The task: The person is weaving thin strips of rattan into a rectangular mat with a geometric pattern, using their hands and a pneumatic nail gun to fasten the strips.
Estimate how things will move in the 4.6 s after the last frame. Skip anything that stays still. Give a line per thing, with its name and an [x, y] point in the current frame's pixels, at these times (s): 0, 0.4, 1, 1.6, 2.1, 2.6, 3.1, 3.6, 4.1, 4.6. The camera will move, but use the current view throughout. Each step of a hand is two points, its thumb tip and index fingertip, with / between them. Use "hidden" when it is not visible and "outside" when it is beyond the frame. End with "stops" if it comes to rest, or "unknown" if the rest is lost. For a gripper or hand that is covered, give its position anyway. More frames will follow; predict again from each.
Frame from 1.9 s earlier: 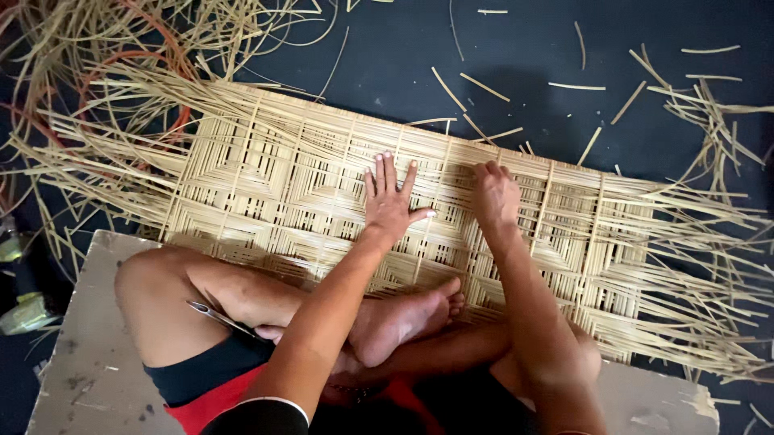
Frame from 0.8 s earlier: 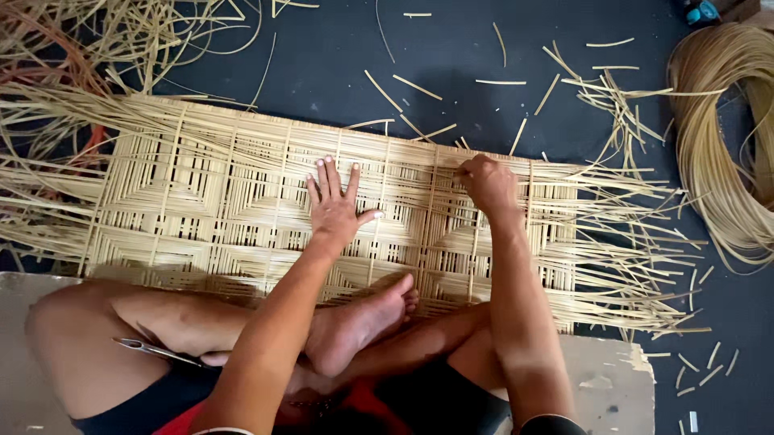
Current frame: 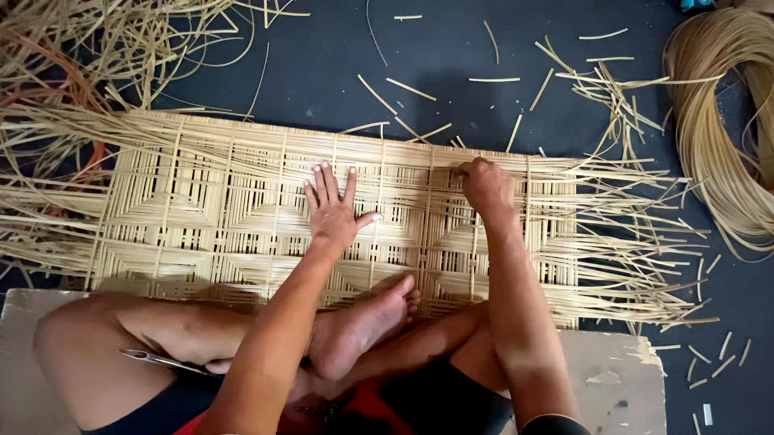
right hand: [464, 178]/[455, 177] [479, 172]/[471, 166] [495, 178]/[492, 175] [503, 187]/[501, 184] [498, 186]/[499, 188] [497, 183]/[498, 181] [498, 185]/[499, 183] [509, 189]/[507, 188] [510, 181]/[509, 179] [498, 193]/[498, 187]

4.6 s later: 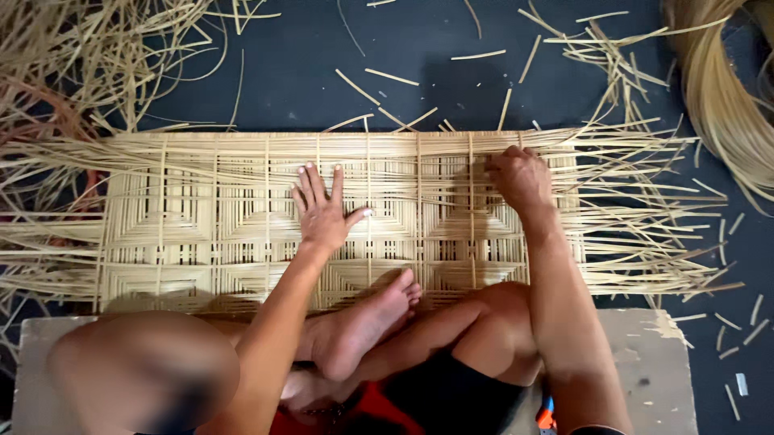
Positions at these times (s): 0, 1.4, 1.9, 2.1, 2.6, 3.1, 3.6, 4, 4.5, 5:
left hand: [371, 210]/[338, 169] [423, 228]/[402, 183] [430, 226]/[400, 178] stops
right hand: [491, 177]/[491, 170] [487, 181]/[488, 177] [482, 178]/[495, 170] [490, 177]/[490, 175] [495, 173]/[498, 173] [548, 172]/[548, 167] [519, 175]/[513, 167] [508, 175]/[505, 175] [502, 175]/[499, 177] [494, 177]/[492, 175]

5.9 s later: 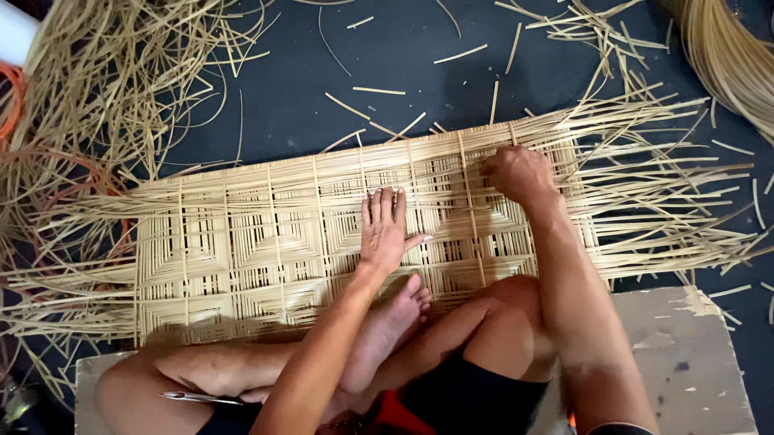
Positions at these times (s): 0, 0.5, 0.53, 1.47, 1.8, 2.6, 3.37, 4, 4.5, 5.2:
left hand: [430, 238]/[403, 193] [431, 238]/[405, 192] [430, 237]/[404, 191] [437, 236]/[404, 190] [439, 237]/[402, 189] [461, 235]/[433, 187] [464, 239]/[433, 187] [462, 237]/[431, 186] [461, 235]/[428, 187] [447, 246]/[412, 197]
right hand: [489, 175]/[490, 174] [491, 174]/[485, 174] [491, 174]/[486, 173] [500, 182]/[493, 181] [482, 189]/[487, 184] [487, 170]/[482, 175] [537, 176]/[541, 168] [547, 165]/[541, 165] [535, 178]/[546, 154] [472, 188]/[477, 179]

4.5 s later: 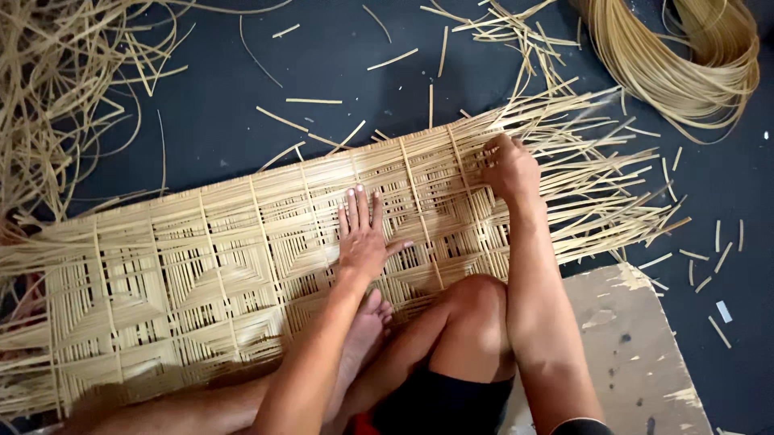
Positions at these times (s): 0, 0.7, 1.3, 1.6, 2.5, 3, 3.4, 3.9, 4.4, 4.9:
left hand: [416, 241]/[377, 195] [404, 254]/[363, 208] [382, 251]/[343, 206] [355, 226]/[312, 191] [353, 223]/[312, 188] [354, 224]/[318, 192] [358, 227]/[322, 199] [362, 226]/[325, 197] [368, 232]/[330, 202] [370, 232]/[334, 200]
right hand: [480, 175]/[487, 151] [421, 192]/[425, 182] [381, 199]/[379, 187] [379, 181]/[370, 177] [381, 179]/[377, 176] [379, 179]/[383, 175] [381, 182]/[377, 178] [374, 181]/[379, 171] [377, 178]/[374, 174] [374, 173]/[377, 172]

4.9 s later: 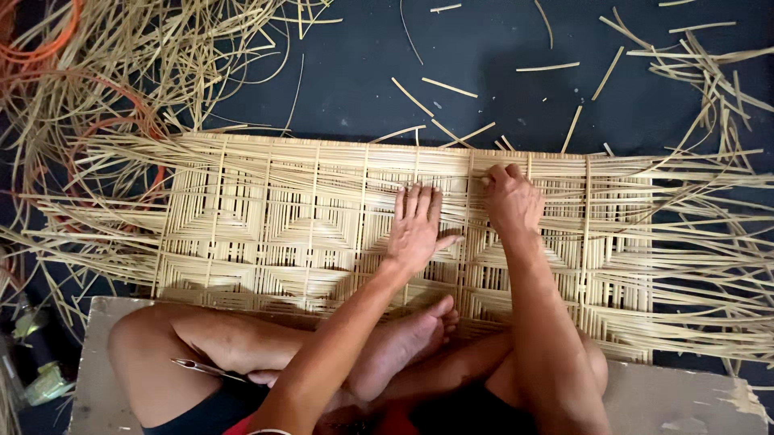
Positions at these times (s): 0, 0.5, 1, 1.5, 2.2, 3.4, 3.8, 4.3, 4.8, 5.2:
left hand: [464, 240]/[439, 195] [473, 234]/[444, 186] [464, 233]/[437, 186] [432, 225]/[396, 183] [394, 185]/[398, 175] [400, 187]/[396, 186] [401, 175]/[402, 177] [406, 212]/[403, 188] [417, 223]/[402, 192] [414, 225]/[399, 195]
right hand: [487, 181]/[489, 181] [490, 184]/[493, 178] [474, 186]/[477, 182] [470, 199]/[481, 192] [471, 195]/[469, 185] [455, 213]/[459, 184] [442, 204]/[444, 182] [430, 215]/[443, 183] [445, 193]/[446, 191] [439, 195]/[441, 192]

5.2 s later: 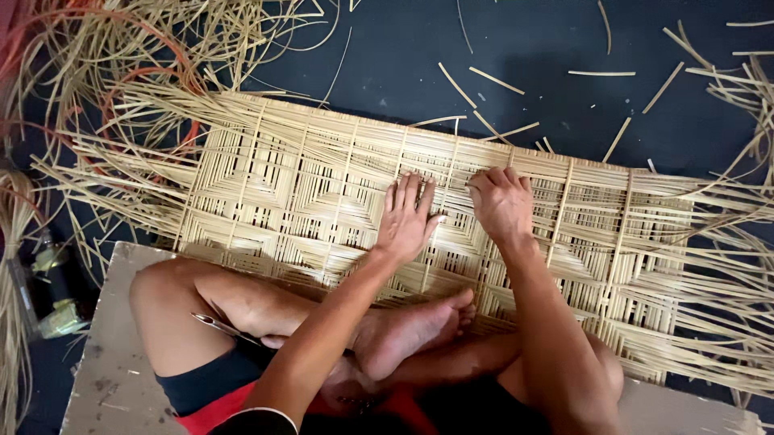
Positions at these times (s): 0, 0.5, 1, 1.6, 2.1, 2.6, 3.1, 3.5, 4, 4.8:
left hand: [443, 216]/[432, 184] [445, 216]/[434, 182] [455, 217]/[436, 180] [456, 230]/[437, 181] [455, 230]/[438, 185] [458, 228]/[441, 179] [459, 234]/[440, 185] [452, 232]/[433, 188] [453, 233]/[432, 185] [457, 230]/[436, 181]
right hand: [472, 189]/[474, 186] [478, 190]/[480, 184] [479, 185]/[483, 183] [478, 189]/[478, 189] [475, 190]/[479, 191] [480, 189]/[483, 189] [482, 185]/[484, 184] [477, 198]/[476, 197] [479, 196]/[476, 196] [448, 199]/[469, 169]

